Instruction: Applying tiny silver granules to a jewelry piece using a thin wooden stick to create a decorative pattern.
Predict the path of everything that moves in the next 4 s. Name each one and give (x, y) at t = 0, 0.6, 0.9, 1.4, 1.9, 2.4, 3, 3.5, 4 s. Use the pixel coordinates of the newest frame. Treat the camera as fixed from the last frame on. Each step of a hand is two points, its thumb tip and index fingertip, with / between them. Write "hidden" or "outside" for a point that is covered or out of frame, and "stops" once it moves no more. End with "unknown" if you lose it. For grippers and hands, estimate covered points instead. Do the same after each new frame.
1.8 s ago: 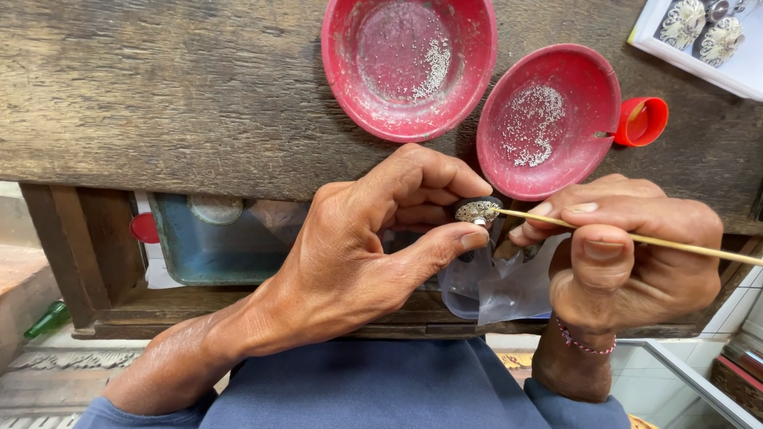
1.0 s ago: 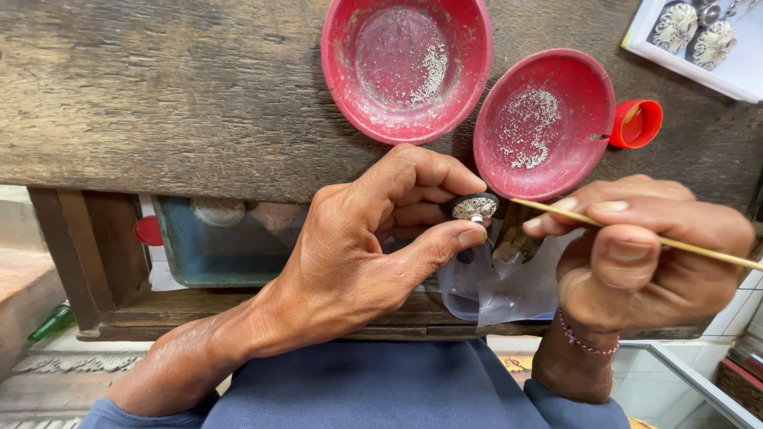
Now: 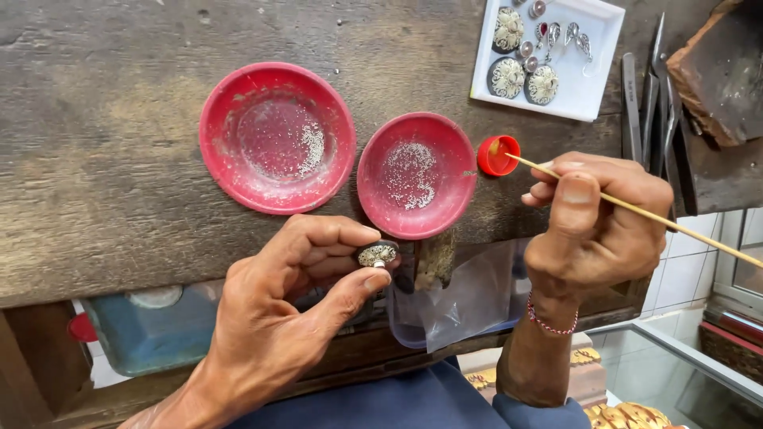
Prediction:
thin wooden stick: (634, 209) (622, 201) (619, 200) (554, 248) (516, 304) (515, 306) (508, 295) stops
right hand: (580, 171)/(573, 172) (561, 164)/(560, 161) (566, 166)/(566, 163) (549, 249)/(553, 229) (466, 281)/(462, 261) (459, 286)/(457, 263) (459, 285)/(448, 265) (458, 285)/(450, 268) (459, 286)/(453, 269)

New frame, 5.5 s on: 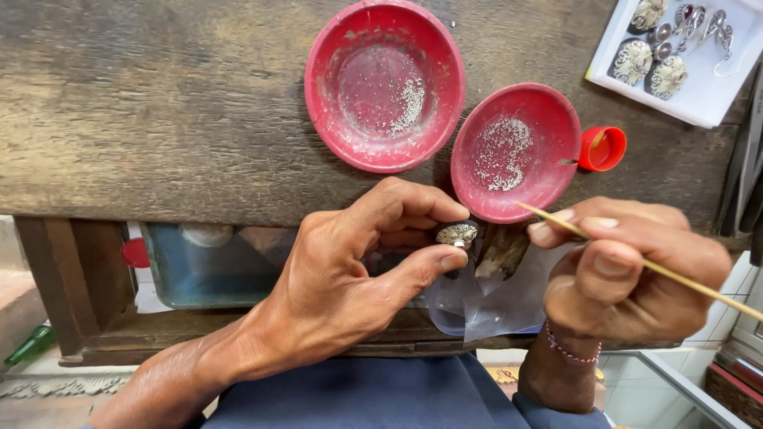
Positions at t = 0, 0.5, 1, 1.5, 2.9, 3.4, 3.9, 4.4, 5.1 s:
thin wooden stick: (644, 262) (633, 230) (632, 226) (654, 238) (576, 245) (638, 240) (643, 216) (641, 215) (639, 220)
right hand: (619, 242)/(600, 221) (601, 205)/(593, 204) (600, 198)/(588, 200) (627, 210)/(607, 182) (575, 195)/(551, 169) (640, 258)/(609, 194) (615, 194)/(617, 184) (612, 189)/(611, 187) (602, 187)/(593, 190)

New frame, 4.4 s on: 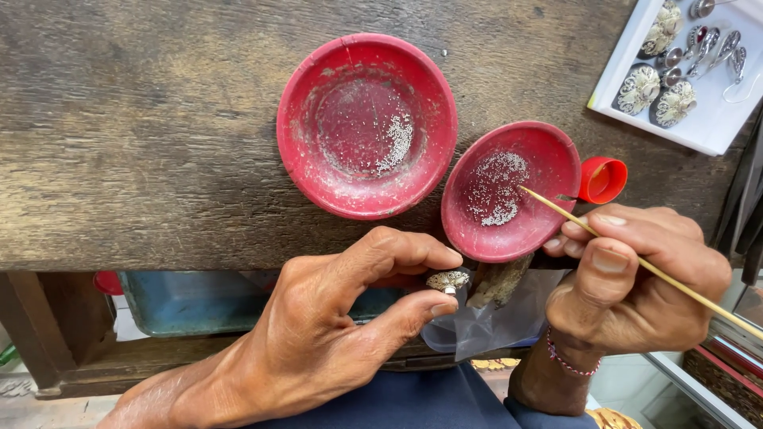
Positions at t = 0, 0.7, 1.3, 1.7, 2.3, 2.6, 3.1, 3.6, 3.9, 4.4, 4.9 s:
thin wooden stick: (643, 262) (639, 263) (650, 255) (647, 253) (646, 252) (646, 266) (605, 306) (606, 304) (606, 300) (603, 304) (603, 294)
left hand: (450, 307)/(452, 258) (449, 307)/(450, 257) (450, 308)/(451, 258) (450, 308)/(452, 261) (451, 307)/(451, 258) (450, 308)/(449, 260) (449, 319)/(446, 274) stops
right hand: (614, 236)/(611, 225) (602, 227)/(592, 224) (624, 226)/(612, 219) (618, 227)/(612, 219) (618, 227)/(607, 220) (642, 250)/(627, 234) (608, 312)/(586, 278) (589, 303)/(572, 272) (584, 298)/(568, 268) (590, 304)/(572, 273) (591, 293)/(565, 271)

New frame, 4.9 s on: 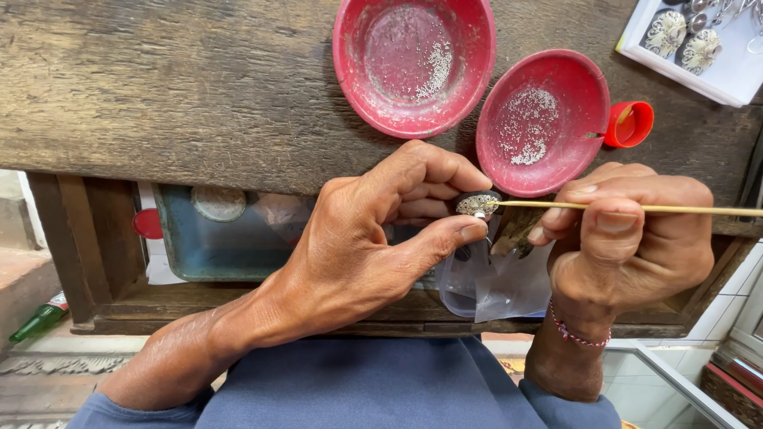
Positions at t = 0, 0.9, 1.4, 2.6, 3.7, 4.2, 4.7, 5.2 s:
thin wooden stick: (631, 207) (630, 210) (627, 209) (624, 211) (634, 225) (632, 224) stops
right hand: (620, 197)/(592, 198) (628, 200)/(605, 197) (622, 198)/(601, 195) (620, 201)/(600, 197) (618, 215)/(603, 203) (613, 214)/(599, 206) stops

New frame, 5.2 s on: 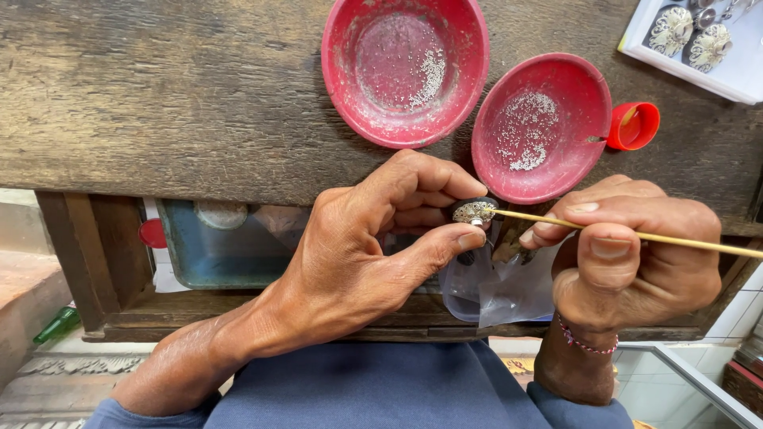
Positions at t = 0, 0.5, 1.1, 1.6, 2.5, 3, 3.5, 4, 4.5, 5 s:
thin wooden stick: (628, 234) (628, 233) (628, 233) (633, 231) (632, 226) (632, 219) (630, 216) (631, 227) stops
right hand: (611, 221)/(597, 210) (612, 224)/(602, 210) (611, 225)/(598, 211) (621, 225)/(593, 209) (615, 221)/(591, 202) (619, 202)/(584, 201) (625, 197)/(590, 198) (623, 219)/(594, 207) (625, 222)/(586, 209) (627, 223)/(609, 211)

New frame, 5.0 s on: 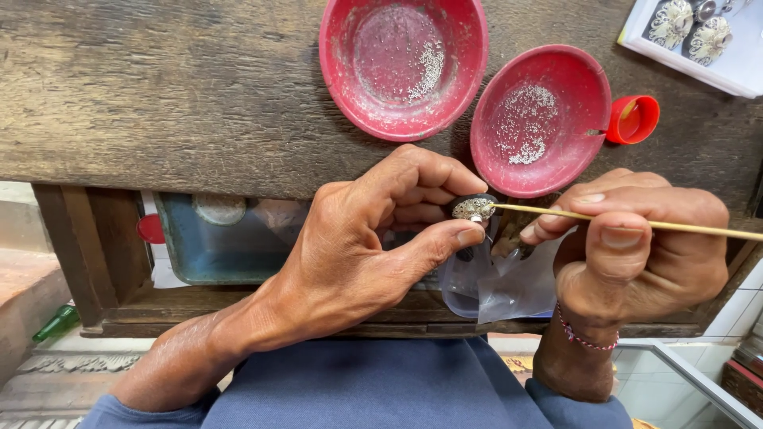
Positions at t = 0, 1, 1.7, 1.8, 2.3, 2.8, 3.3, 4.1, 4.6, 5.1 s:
right hand: (626, 214)/(608, 203) (617, 220)/(603, 205) (616, 219)/(603, 205) (615, 219)/(601, 205) (611, 217)/(599, 208) (608, 220)/(574, 208) (608, 218)/(572, 205) (609, 223)/(572, 205) (618, 222)/(591, 203) (607, 220)/(575, 205)

